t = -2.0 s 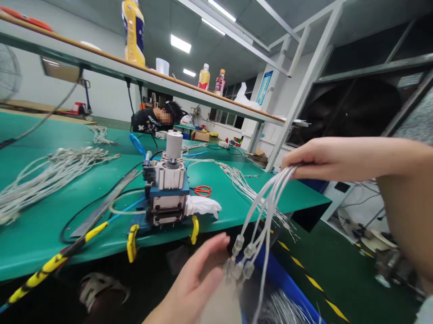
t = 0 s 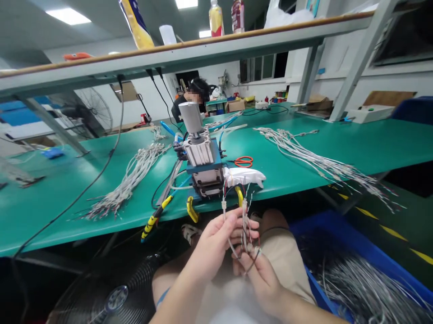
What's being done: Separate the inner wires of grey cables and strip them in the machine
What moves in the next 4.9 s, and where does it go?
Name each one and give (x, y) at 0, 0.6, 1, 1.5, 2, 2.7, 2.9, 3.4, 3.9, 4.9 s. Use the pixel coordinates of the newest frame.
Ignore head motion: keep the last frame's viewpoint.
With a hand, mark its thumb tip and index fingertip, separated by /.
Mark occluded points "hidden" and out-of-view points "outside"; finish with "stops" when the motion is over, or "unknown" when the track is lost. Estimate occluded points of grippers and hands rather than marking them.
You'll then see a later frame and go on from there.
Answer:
bunch of grey cables: (242, 236) (244, 241) (250, 227) (229, 232) (219, 248) (222, 265) (228, 243) (215, 241) (215, 244) (225, 234)
left hand: (238, 212)/(248, 210) (217, 225)/(220, 212) (222, 246)/(228, 230) (225, 248)/(229, 243) (210, 238)/(217, 235) (180, 241)/(189, 241) (226, 241)/(225, 232) (217, 238)/(223, 242) (222, 245)/(230, 244) (222, 238)/(223, 219)
right hand: (243, 253)/(234, 266) (245, 247)/(237, 248) (246, 237)/(239, 238) (233, 246)/(223, 245) (231, 256)/(225, 266) (254, 227)/(244, 223) (237, 235)/(227, 224) (230, 244)/(221, 225) (222, 267)/(223, 274) (223, 247)/(219, 258)

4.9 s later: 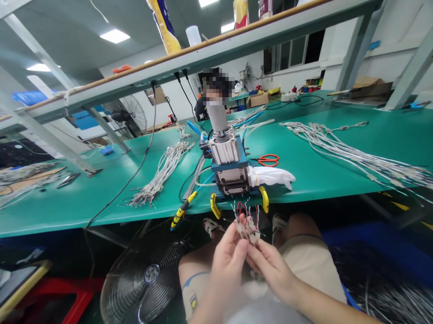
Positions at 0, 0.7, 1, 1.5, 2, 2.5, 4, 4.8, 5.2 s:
bunch of grey cables: (248, 233) (274, 236) (283, 229) (278, 232) (275, 227) (268, 236) (279, 231) (274, 224) (274, 224)
single grey cable: hidden (233, 235) (245, 240) (251, 245) (250, 244) stops
left hand: (246, 237)/(246, 217) (234, 235)/(235, 227) (247, 240)/(251, 237) (259, 248)/(259, 247) (256, 245)/(251, 249) (247, 238)/(249, 243) (248, 240)/(255, 248) (257, 246)/(251, 249) (254, 242)/(249, 247)
right hand: (247, 245)/(242, 255) (264, 238)/(255, 238) (257, 233)/(256, 233) (253, 236)/(255, 241) (252, 232)/(250, 235) (247, 239)/(249, 247) (255, 233)/(255, 238) (250, 230)/(254, 237) (249, 234)/(254, 240)

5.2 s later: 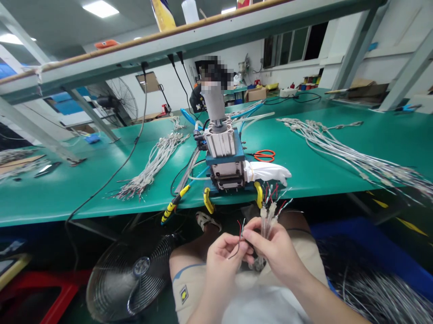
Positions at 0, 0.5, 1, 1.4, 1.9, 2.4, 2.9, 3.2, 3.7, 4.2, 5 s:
bunch of grey cables: (268, 221) (264, 222) (277, 225) (282, 231) (279, 228) (272, 224) (273, 227) (282, 227) (267, 229) (276, 224) (276, 228)
left hand: (247, 239)/(241, 244) (242, 237)/(245, 246) (245, 243)/(243, 246) (244, 242)/(249, 249) (249, 245)/(245, 246) (245, 244)/(247, 249) (250, 245)/(243, 248) (242, 241)/(238, 245) (249, 243)/(243, 248) (251, 246)/(243, 250) (245, 236)/(243, 242)
right hand: (243, 231)/(247, 237) (245, 232)/(249, 236) (251, 236)/(253, 236) (255, 233)/(248, 237) (249, 235)/(250, 241) (247, 229)/(249, 238) (246, 236)/(249, 248) (254, 230)/(255, 240) (241, 240)/(242, 242) (249, 226)/(252, 238) (247, 234)/(247, 235)

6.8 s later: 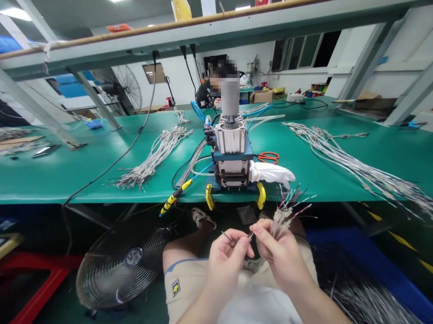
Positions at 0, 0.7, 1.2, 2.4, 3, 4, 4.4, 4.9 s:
bunch of grey cables: (280, 222) (284, 227) (277, 223) (276, 223) (280, 226) (277, 221) (273, 213) (271, 213)
left hand: (250, 236)/(248, 241) (253, 239)/(250, 247) (248, 235)/(246, 241) (245, 234)/(245, 243) (250, 239)/(247, 252) (251, 240)/(255, 257) (250, 239)/(258, 256) (244, 229)/(253, 245)
right hand: (254, 225)/(255, 235) (255, 227)/(258, 239) (252, 228)/(247, 225) (251, 226)/(247, 231) (249, 227)/(251, 237) (252, 223)/(253, 233) (248, 218)/(252, 229) (248, 219)/(246, 225)

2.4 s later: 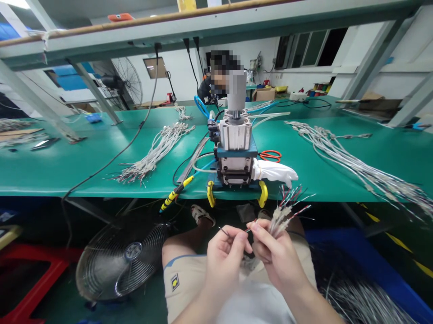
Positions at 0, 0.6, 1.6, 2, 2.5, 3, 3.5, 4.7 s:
bunch of grey cables: (279, 221) (282, 224) (279, 219) (276, 211) (273, 212) (272, 213) (278, 210) (270, 219)
single grey cable: (245, 233) (250, 237) (251, 241) (250, 239) (245, 230) (246, 230) (232, 207) (232, 201)
left hand: (247, 231)/(246, 241) (252, 236)/(248, 249) (253, 238)/(256, 255) (252, 236)/(259, 254) (246, 226)/(255, 243) (249, 228)/(257, 249) (232, 190)/(241, 203) (229, 180)/(239, 189)
right hand: (254, 223)/(249, 228) (252, 224)/(253, 235) (254, 221)/(255, 231) (250, 216)/(253, 227) (250, 216)/(248, 223) (245, 219)/(250, 232) (255, 212)/(250, 215) (250, 222)/(246, 229)

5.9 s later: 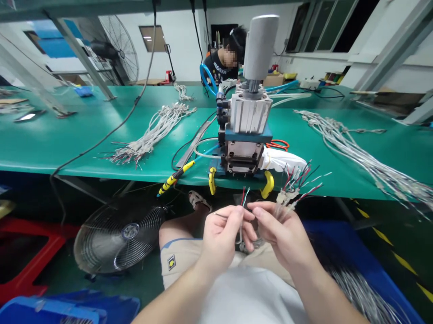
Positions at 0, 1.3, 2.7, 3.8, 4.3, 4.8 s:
bunch of grey cables: (284, 205) (288, 210) (294, 215) (292, 219) (303, 212) (290, 216)
single grey cable: (242, 213) (250, 225) (214, 212) (224, 231) (215, 227) (218, 228)
left hand: (242, 207)/(253, 220) (253, 229)/(260, 244) (239, 209)/(236, 206) (255, 230)/(255, 231) (244, 223)/(244, 224) (248, 224)/(248, 225)
right hand: (255, 208)/(248, 207) (255, 211)/(253, 220) (264, 210)/(262, 208) (260, 221)/(265, 229) (269, 207)/(268, 206) (252, 218)/(252, 219)

